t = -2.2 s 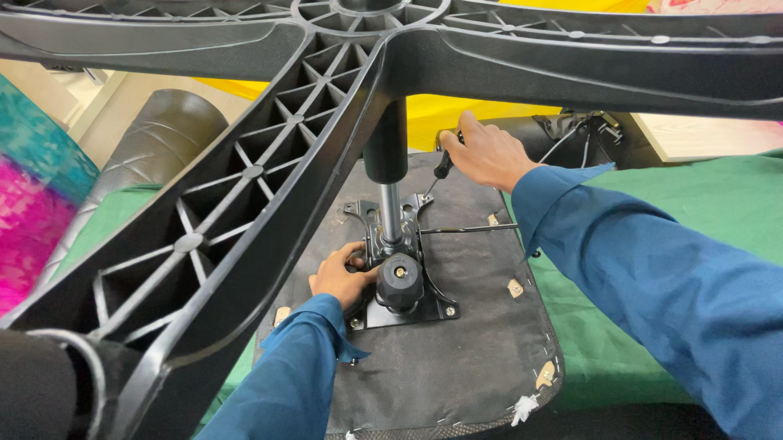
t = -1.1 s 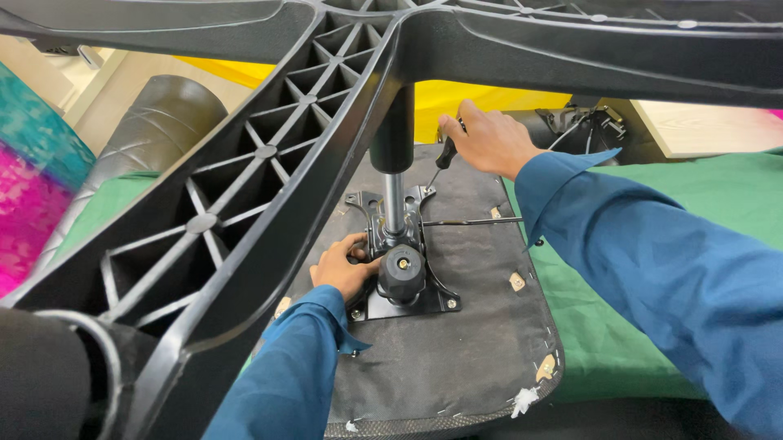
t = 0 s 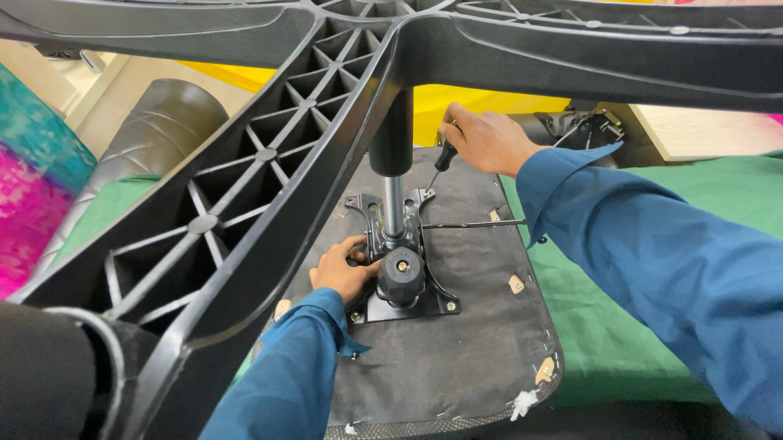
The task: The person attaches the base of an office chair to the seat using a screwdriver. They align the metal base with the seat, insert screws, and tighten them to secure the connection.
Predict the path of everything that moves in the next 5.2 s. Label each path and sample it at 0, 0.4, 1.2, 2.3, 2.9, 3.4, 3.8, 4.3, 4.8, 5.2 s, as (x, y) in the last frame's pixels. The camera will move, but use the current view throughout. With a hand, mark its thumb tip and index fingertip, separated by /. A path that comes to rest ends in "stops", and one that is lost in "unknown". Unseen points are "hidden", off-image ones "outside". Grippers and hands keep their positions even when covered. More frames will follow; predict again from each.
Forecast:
black-handled screwdriver: (445, 156) (444, 156) (443, 158) (455, 159) (447, 161) (442, 158) (450, 159) (449, 158) (443, 159) (455, 173)
right hand: (446, 131)/(454, 126) (447, 135)/(449, 127) (444, 141)/(446, 135) (458, 136)/(475, 130) (444, 141)/(465, 131) (442, 137)/(452, 127) (461, 132)/(468, 126) (455, 132)/(470, 131) (447, 129)/(457, 127) (457, 160)/(477, 159)

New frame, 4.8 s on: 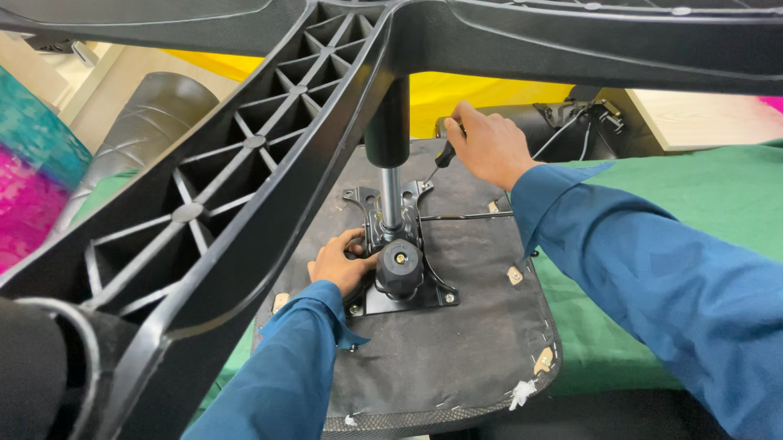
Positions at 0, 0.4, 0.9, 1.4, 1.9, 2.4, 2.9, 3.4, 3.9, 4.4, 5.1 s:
black-handled screwdriver: (445, 155) (457, 170) (523, 167) (582, 221) (569, 245) (573, 254) stops
left hand: (382, 259)/(365, 236) (381, 258)/(364, 233) (382, 258)/(363, 234) (382, 258)/(363, 235) (380, 260)/(362, 236) (395, 223)/(361, 187) (431, 148)/(392, 127) (416, 129)/(383, 104) (414, 130)/(389, 116) (402, 117)/(374, 109) (396, 101)/(367, 94)
right hand: (449, 126)/(460, 124) (459, 156)/(479, 155) (537, 176)/(538, 172) (583, 230)/(601, 223) (577, 252)/(592, 246) (547, 248)/(553, 235) (519, 243)/(523, 245) (513, 251)/(526, 266) (515, 265)/(523, 271) (521, 279)/(527, 237) (564, 231)/(542, 233)

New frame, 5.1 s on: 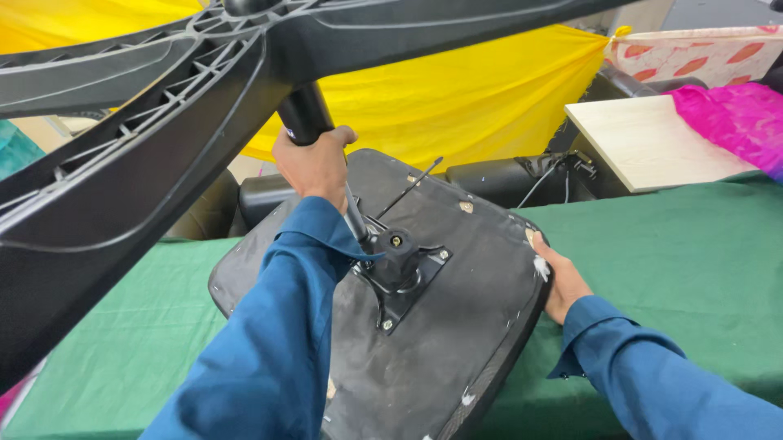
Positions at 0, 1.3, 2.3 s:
left hand: (349, 132)/(323, 129) (374, 150)/(352, 138) (369, 241)/(323, 191)
right hand: (535, 242)/(518, 246) (510, 239)/(523, 226) (506, 271)/(514, 245)

